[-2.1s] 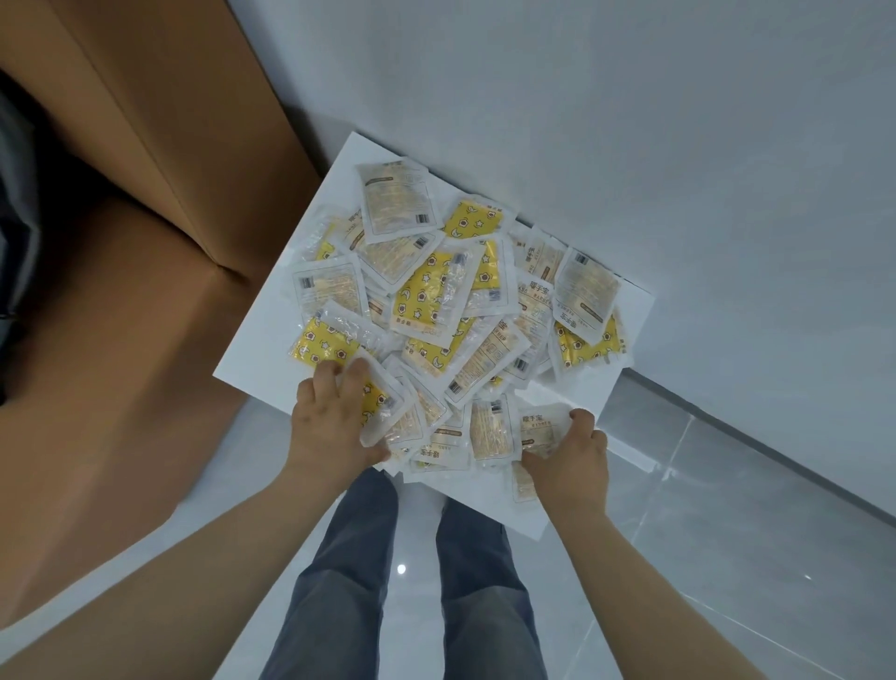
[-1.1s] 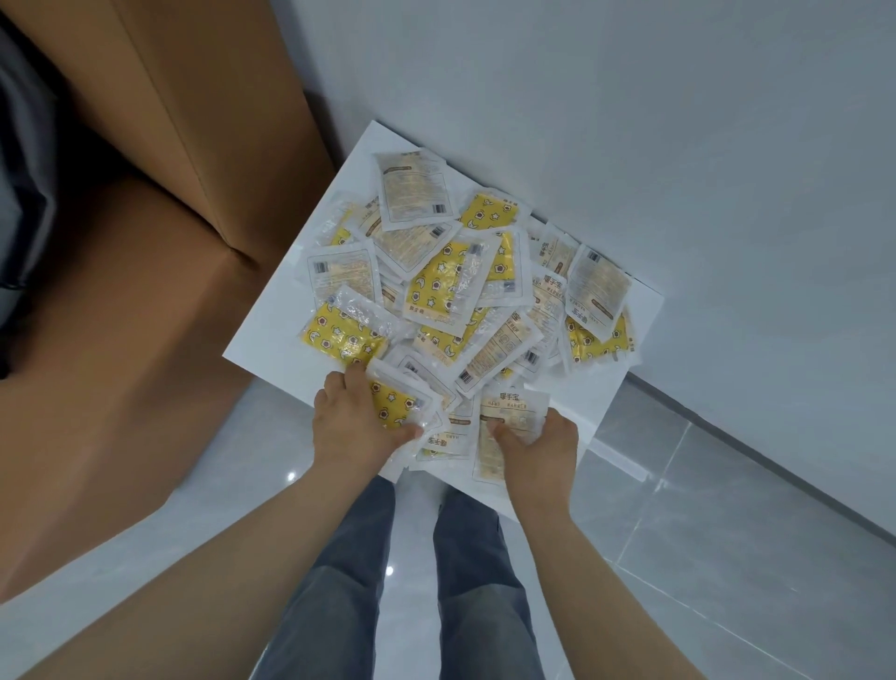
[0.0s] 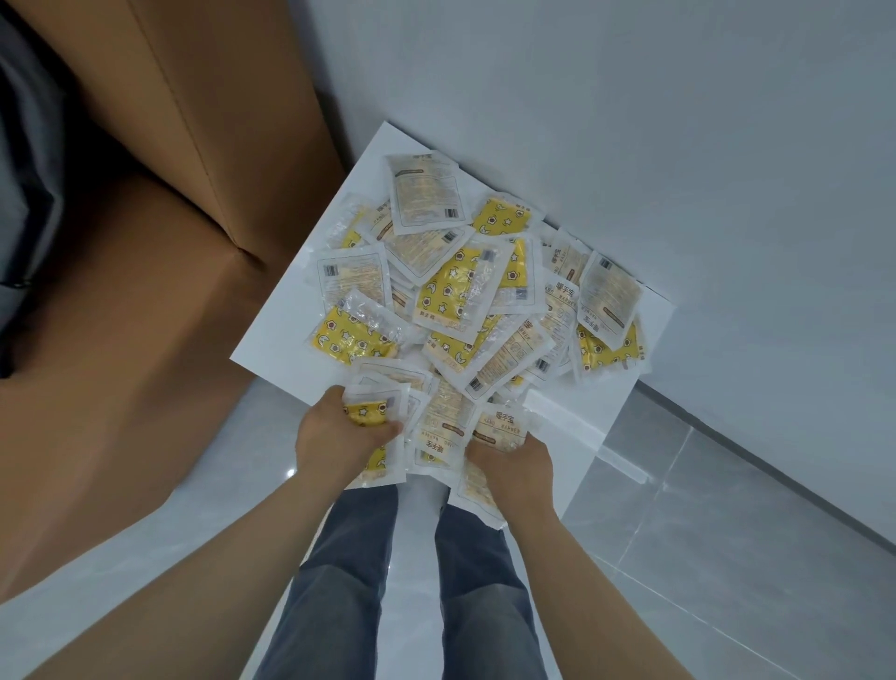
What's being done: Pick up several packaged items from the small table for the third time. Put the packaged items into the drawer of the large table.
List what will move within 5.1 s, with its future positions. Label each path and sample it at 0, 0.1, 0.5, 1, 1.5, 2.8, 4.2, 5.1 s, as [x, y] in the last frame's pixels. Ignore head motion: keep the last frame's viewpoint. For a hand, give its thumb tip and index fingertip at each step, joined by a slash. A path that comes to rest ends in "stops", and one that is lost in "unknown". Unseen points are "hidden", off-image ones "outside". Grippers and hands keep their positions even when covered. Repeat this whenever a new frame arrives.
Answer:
bunch of yellow and clear snack packets: [381, 421] [380, 421] [377, 422] [368, 440] [396, 411] hidden hidden hidden
bunch of beige printed snack packets: [487, 453] [475, 446] [461, 437] [504, 461] [631, 431] hidden hidden hidden
left hand: [403, 418]/[366, 396] [404, 417]/[365, 395] [404, 415]/[370, 399] [391, 432]/[363, 424] [431, 422]/[402, 410] unknown
right hand: [467, 435]/[477, 426] [455, 429]/[468, 415] [452, 428]/[468, 413] [505, 469]/[520, 447] [632, 471]/[644, 443] unknown

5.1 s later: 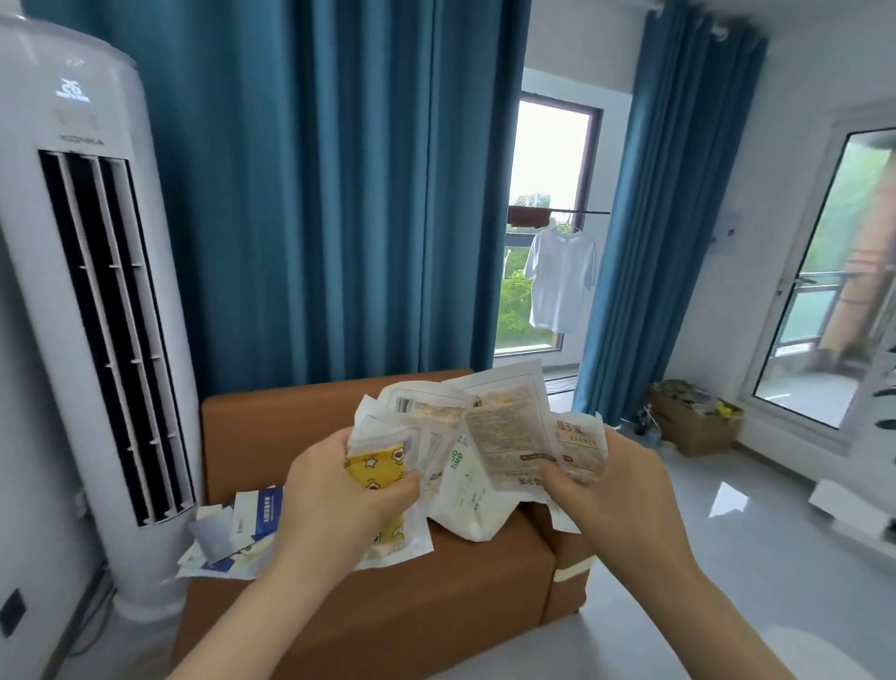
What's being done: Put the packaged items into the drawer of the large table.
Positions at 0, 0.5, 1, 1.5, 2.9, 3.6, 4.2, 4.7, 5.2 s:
bunch of yellow and clear snack packets: [398, 465] [456, 373] [527, 359] [603, 347] [798, 382] [850, 406] outside outside outside
bunch of beige printed snack packets: [529, 442] [541, 374] [595, 369] [661, 356] [844, 400] [882, 441] outside outside outside
left hand: [418, 476]/[404, 453] [465, 385]/[459, 374] [536, 367]/[529, 357] [612, 353]/[606, 337] [799, 388]/[792, 382] [846, 411]/[842, 403] outside outside outside
right hand: [536, 470]/[537, 427] [551, 391]/[553, 368] [597, 381]/[606, 368] [665, 367]/[666, 357] [840, 407]/[841, 402] [875, 443]/[884, 444] outside outside outside

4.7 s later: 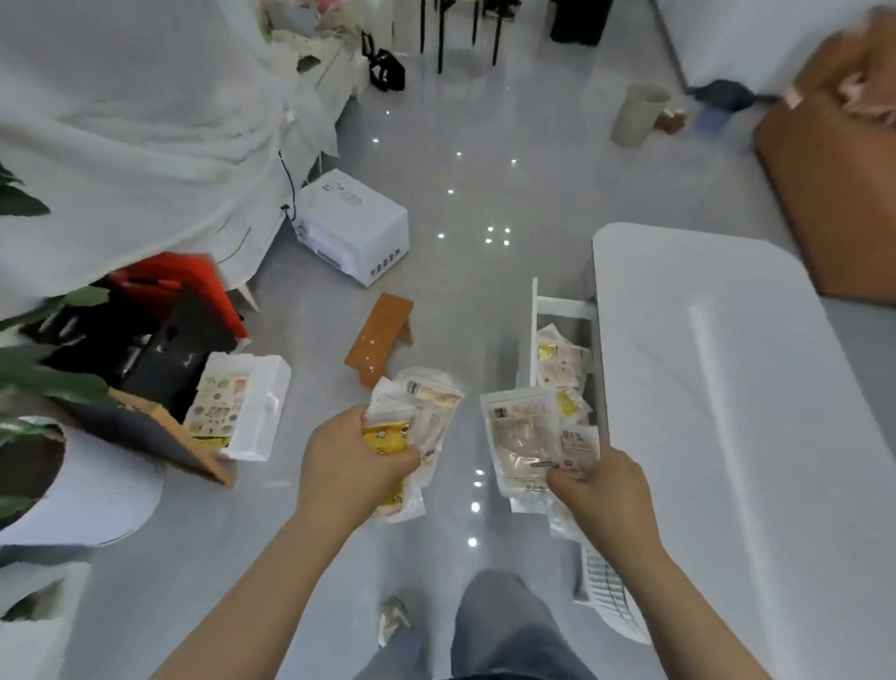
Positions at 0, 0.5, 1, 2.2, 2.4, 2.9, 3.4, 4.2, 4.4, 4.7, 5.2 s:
bunch of yellow and clear snack packets: [406, 436] [469, 338] [511, 272] [573, 249] [574, 256] [568, 305] [568, 329] stops
bunch of beige printed snack packets: [536, 449] [573, 393] [598, 351] [602, 329] [595, 332] [573, 369] [573, 385] [569, 380] [568, 381] [565, 381] [573, 381]
left hand: [416, 446]/[399, 440] [483, 336]/[475, 321] [520, 261]/[519, 249] [578, 237]/[581, 229] [577, 246]/[581, 237] [567, 298]/[572, 292] [567, 326]/[570, 320] [572, 319]/[571, 319] [563, 322]/[566, 319] [557, 322]/[569, 317] [561, 333]/[569, 337]
right hand: [550, 473]/[549, 457] [578, 405]/[582, 393] [597, 349]/[605, 341] [604, 313]/[612, 316] [597, 316]/[604, 321] [574, 357]/[580, 362] [571, 376]/[577, 379] [564, 370]/[573, 373] [563, 371]/[571, 374] [559, 373]/[566, 372] [575, 368]/[573, 373]

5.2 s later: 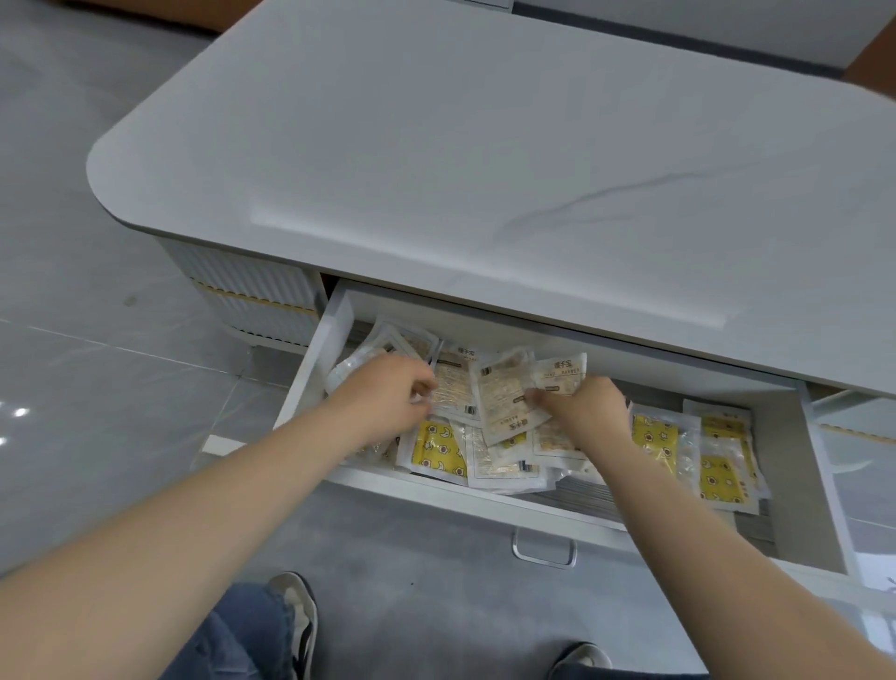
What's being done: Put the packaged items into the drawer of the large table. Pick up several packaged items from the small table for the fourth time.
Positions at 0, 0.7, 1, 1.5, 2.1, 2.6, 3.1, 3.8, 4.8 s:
bunch of beige printed snack packets: [529, 400] [610, 464] [641, 477] [658, 440] [662, 440] [662, 440] hidden hidden hidden
left hand: [432, 400]/[439, 381] [540, 460]/[541, 436] [545, 482]/[568, 461] [551, 478]/[568, 456] [619, 499]/[643, 428] [705, 164]/[727, 136] unknown
right hand: [528, 390]/[547, 400] [601, 456]/[611, 453] [654, 470]/[655, 454] [684, 442]/[698, 406] [815, 535]/[812, 453] [842, 220]/[837, 175] unknown

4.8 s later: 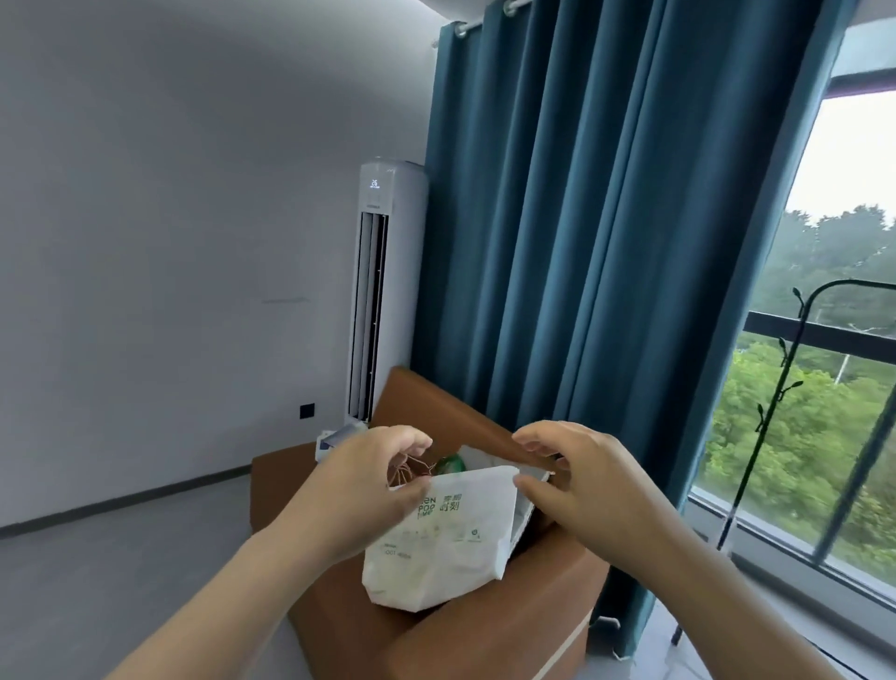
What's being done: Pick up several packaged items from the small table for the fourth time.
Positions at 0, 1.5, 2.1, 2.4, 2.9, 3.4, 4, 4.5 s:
left hand: [435, 474]/[441, 434] [91, 319]/[85, 308] outside outside outside outside outside outside
right hand: [518, 476]/[504, 436] [139, 309]/[131, 297] [9, 297]/outside outside outside outside outside outside

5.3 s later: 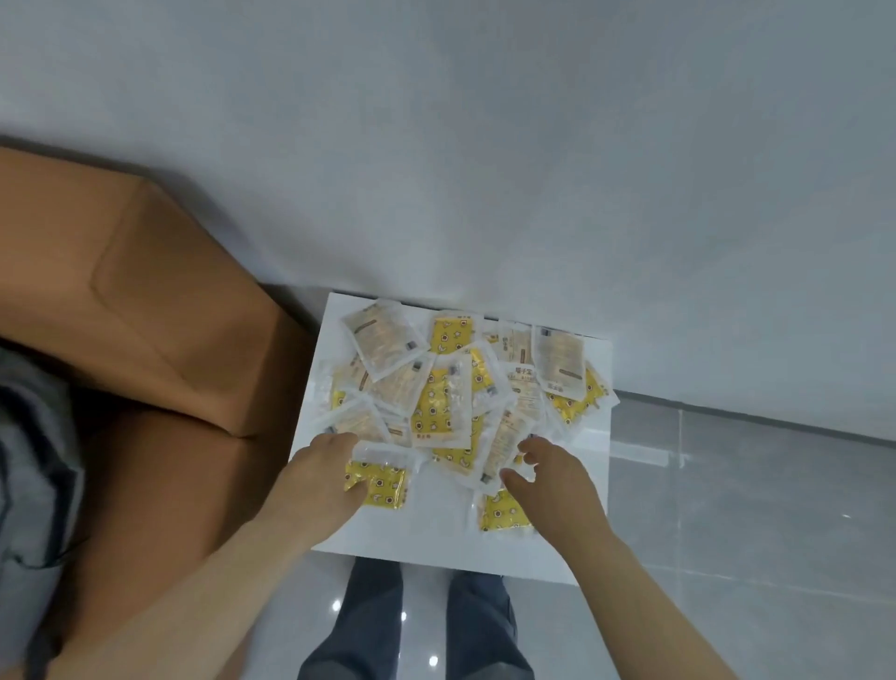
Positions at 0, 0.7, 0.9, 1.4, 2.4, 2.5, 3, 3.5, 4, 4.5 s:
small bunch of yellow patterned snack packets: [378, 478] [382, 479] [382, 478] [381, 469] [409, 453] [421, 444] [455, 394] [460, 397] [467, 405] [522, 426]
stack of yellow and white snack packets: [503, 446] [499, 438] [500, 435] [502, 432] [551, 431] [552, 430] [519, 442] [503, 451] [532, 449] [644, 434]
left hand: [368, 472]/[360, 434] [389, 478]/[343, 395] [387, 477]/[342, 401] [381, 471]/[350, 427] [408, 460]/[394, 454] [419, 448]/[413, 438] [456, 397]/[443, 365] [462, 400]/[447, 373] [460, 419]/[448, 398] [518, 440]/[539, 329]
right hand: [503, 466]/[518, 438] [451, 443]/[518, 421] [443, 432]/[523, 414] [466, 433]/[507, 419] [574, 456]/[573, 440] [578, 453]/[578, 443] [544, 467]/[543, 444] [506, 451]/[522, 429] [531, 460]/[537, 464] [665, 458]/[704, 490]

